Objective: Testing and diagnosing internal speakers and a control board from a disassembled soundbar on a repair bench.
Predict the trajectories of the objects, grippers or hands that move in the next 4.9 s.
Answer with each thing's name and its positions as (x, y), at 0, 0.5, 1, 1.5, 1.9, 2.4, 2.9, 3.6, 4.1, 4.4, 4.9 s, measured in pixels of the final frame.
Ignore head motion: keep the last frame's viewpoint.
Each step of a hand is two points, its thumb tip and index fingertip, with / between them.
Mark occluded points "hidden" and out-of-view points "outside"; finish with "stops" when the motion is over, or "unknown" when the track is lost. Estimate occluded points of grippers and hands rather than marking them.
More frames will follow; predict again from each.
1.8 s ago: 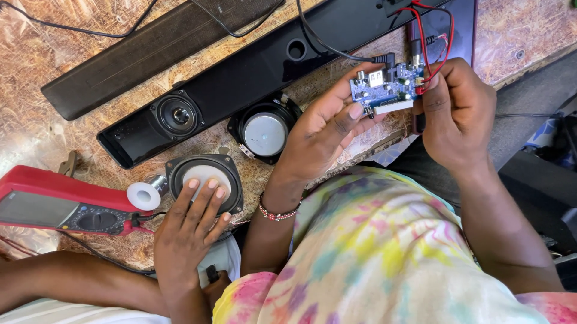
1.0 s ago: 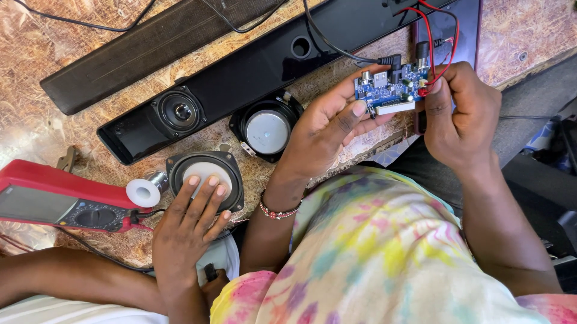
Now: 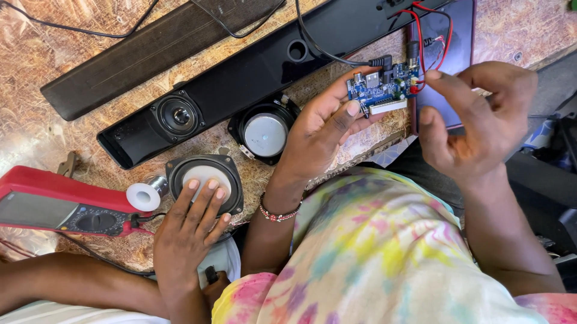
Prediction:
left hand: (353, 105)/(374, 72) (356, 105)/(374, 71) (355, 102)/(373, 72) (358, 104)/(373, 71) (356, 104)/(371, 71) (355, 106)/(371, 73) (354, 104)/(372, 73) (354, 105)/(372, 73) (356, 106)/(375, 76) (361, 107)/(373, 70) (363, 99)/(376, 65)
right hand: (434, 107)/(437, 73) (469, 97)/(476, 94) (446, 133)/(460, 81) (434, 125)/(456, 109) (420, 106)/(431, 91) (423, 98)/(416, 84) (425, 98)/(416, 84) (425, 100)/(421, 84) (460, 90)/(467, 82) (413, 88)/(424, 85) (407, 85)/(412, 85)

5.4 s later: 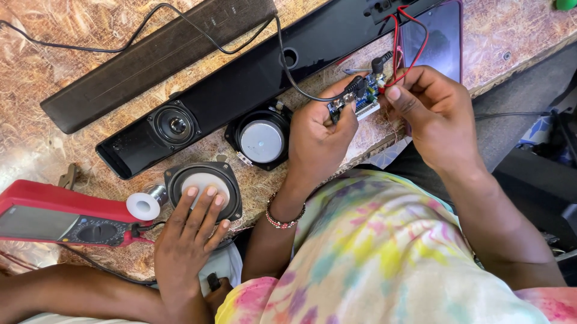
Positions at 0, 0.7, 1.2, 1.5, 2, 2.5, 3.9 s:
left hand: (351, 107)/(365, 79) (346, 106)/(354, 77) (344, 104)/(351, 77) (348, 105)/(354, 75) (348, 108)/(363, 78) (354, 105)/(359, 80) (348, 100)/(349, 83)
right hand: (388, 89)/(393, 93) (386, 90)/(389, 92) (384, 88)/(389, 91) (396, 86)/(405, 87) (381, 87)/(402, 73) (382, 90)/(388, 84) (388, 90)/(391, 88)

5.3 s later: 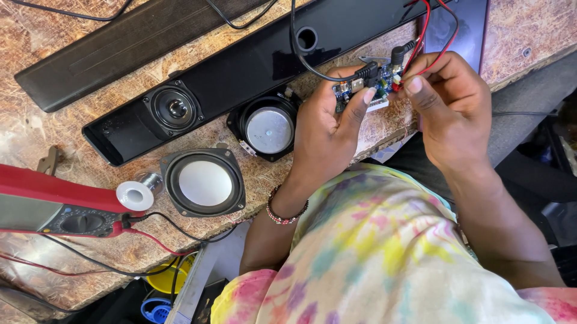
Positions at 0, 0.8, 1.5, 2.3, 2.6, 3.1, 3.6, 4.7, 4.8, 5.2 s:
blue circuit board: (365, 88) (376, 87) (383, 89) (381, 87) (384, 79) (376, 79) (376, 75) (349, 82) (340, 83) (340, 88)
left hand: (369, 89)/(368, 74) (359, 89)/(366, 70) (358, 90)/(376, 63) (355, 71)/(371, 57) (361, 70)/(373, 54) (353, 53)/(378, 41) (362, 62)/(387, 46) (353, 69)/(347, 57) (343, 70)/(338, 60) (335, 81)/(336, 72)
right hand: (411, 78)/(412, 75) (437, 86)/(439, 67) (414, 111)/(426, 59) (440, 97)/(419, 60) (460, 81)/(420, 56) (454, 76)/(413, 63) outside/(545, 31) outside outside outside/(561, 17)

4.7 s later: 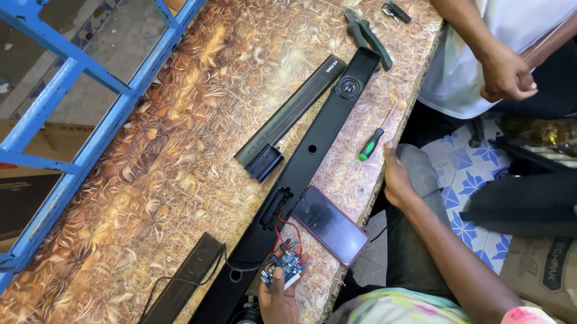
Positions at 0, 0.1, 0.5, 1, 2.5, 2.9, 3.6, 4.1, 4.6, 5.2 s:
blue circuit board: (283, 269) (282, 270) (287, 269) (283, 268) (285, 265) (281, 269) (266, 267) stops
left hand: (276, 266)/(277, 252) (274, 266)/(276, 254) (278, 271)/(281, 259) (275, 265)/(281, 250) (257, 277)/(297, 250) (255, 282)/(288, 254) (258, 294)/(268, 255) (259, 290)/(261, 253) (259, 291)/(263, 254) (260, 291)/(266, 256)
right hand: (389, 141)/(387, 147) (387, 142)/(379, 152) (386, 150)/(372, 159) (394, 148)/(390, 145) (383, 159)/(367, 144) (388, 156)/(381, 142) (383, 158)/(376, 146) (387, 156)/(383, 144) (391, 155)/(389, 142) (387, 154)/(379, 140)

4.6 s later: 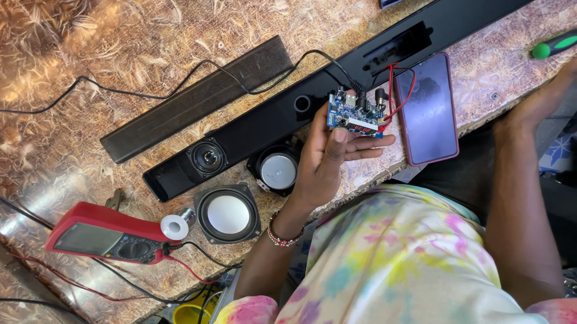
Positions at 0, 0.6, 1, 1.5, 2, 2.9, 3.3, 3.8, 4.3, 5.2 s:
left hand: (341, 132)/(349, 98) (344, 134)/(352, 102) (344, 136)/(350, 104) (359, 140)/(349, 100) (359, 140)/(348, 102) (357, 141)/(344, 108) (357, 139)/(344, 105) (350, 135)/(334, 98) (346, 131)/(327, 97) (354, 134)/(339, 106)
right hand: (574, 69)/(560, 56) outside/(559, 44) (575, 67)/(562, 57) (575, 67)/(561, 62) (574, 62)/(555, 56) outside/(565, 57) outside/(560, 58) outside/(551, 59) outside/(548, 70) outside/(571, 64)

